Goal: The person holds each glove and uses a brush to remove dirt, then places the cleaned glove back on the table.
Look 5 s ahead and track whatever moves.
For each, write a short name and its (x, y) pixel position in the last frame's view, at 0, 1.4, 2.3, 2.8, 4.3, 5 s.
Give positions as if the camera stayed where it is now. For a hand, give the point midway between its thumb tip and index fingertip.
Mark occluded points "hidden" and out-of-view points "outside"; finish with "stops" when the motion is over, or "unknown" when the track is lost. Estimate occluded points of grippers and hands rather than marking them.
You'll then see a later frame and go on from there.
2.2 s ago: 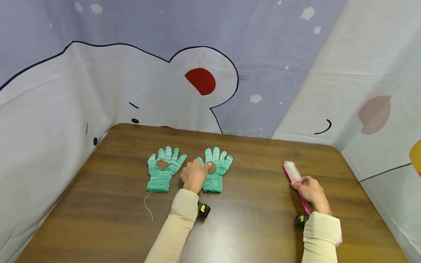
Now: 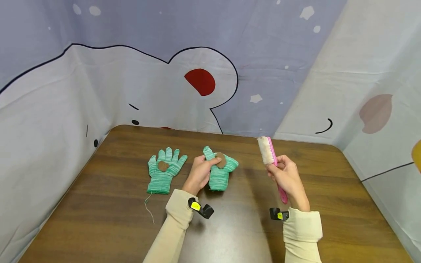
pink brush with white bristles: (274, 167) (241, 162) (234, 170) (239, 169) (233, 170) (239, 168)
right hand: (267, 164) (233, 157) (226, 157) (229, 157) (224, 157) (229, 156)

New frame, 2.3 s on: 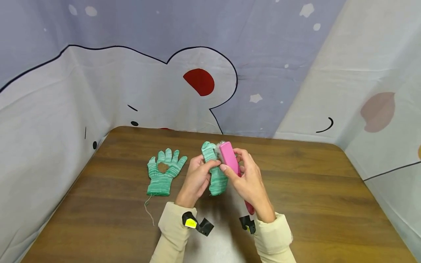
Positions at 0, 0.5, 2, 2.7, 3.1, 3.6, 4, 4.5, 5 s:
pink brush with white bristles: (235, 171) (239, 170) (234, 171) (239, 169) (241, 173) (236, 170) (238, 168) (243, 168) (247, 169)
brown dirt patch: (221, 160) (220, 160) hidden (222, 162) (221, 161) (222, 161) (223, 161) (226, 161) (230, 161)
right hand: (226, 158) (229, 158) (225, 158) (230, 157) (231, 157) (226, 158) (230, 156) (235, 157) (238, 158)

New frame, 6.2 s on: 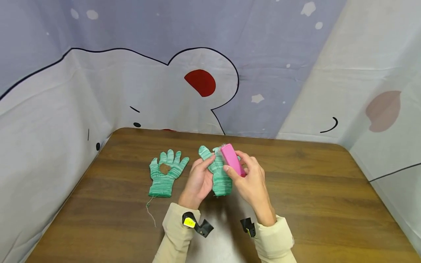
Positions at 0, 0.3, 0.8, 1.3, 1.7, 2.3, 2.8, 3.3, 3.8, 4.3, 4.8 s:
pink brush with white bristles: (237, 170) (240, 170) (244, 170) (246, 173) (245, 172) (240, 171) (242, 171) (243, 171) (245, 173) (250, 173) (267, 171)
left hand: (217, 154) (217, 154) (215, 153) (214, 154) (215, 153) (216, 153) (216, 153) (214, 153) (217, 153) (219, 155) (208, 153)
right hand: (229, 159) (232, 158) (236, 158) (235, 157) (234, 157) (231, 160) (232, 160) (233, 161) (236, 163) (241, 164) (258, 162)

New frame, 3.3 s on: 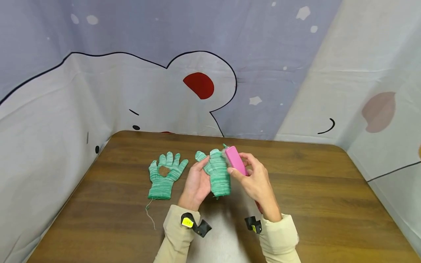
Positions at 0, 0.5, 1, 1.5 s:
pink brush with white bristles: (241, 172) (244, 174) (249, 174) (265, 172)
right hand: (232, 163) (234, 165) (240, 166) (257, 164)

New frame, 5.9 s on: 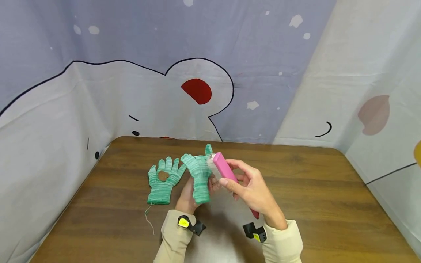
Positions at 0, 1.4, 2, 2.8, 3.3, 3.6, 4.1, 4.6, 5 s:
green knit glove: hidden (206, 182) (209, 182) (212, 179) (216, 171) (218, 169) (214, 172) (209, 173) (207, 173)
pink brush with white bristles: (232, 181) (241, 179) (242, 179) (241, 179) (225, 182) (220, 184) (219, 186) (222, 183) (224, 182)
brown dirt patch: hidden (199, 178) (199, 178) (203, 178) (205, 176) (205, 175) stops
right hand: (222, 172) (232, 169) (232, 169) (229, 169) (213, 171) (209, 176) (211, 182) (215, 178) (217, 178)

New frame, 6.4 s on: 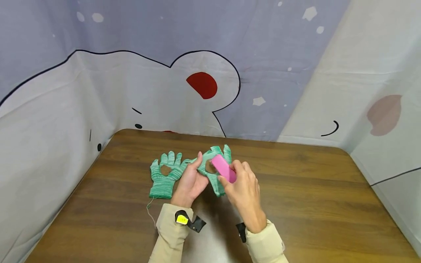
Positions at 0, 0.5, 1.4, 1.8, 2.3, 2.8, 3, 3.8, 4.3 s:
brown dirt patch: (210, 167) (202, 166) (211, 166) (211, 166) (212, 165) (212, 164) (212, 164) hidden hidden

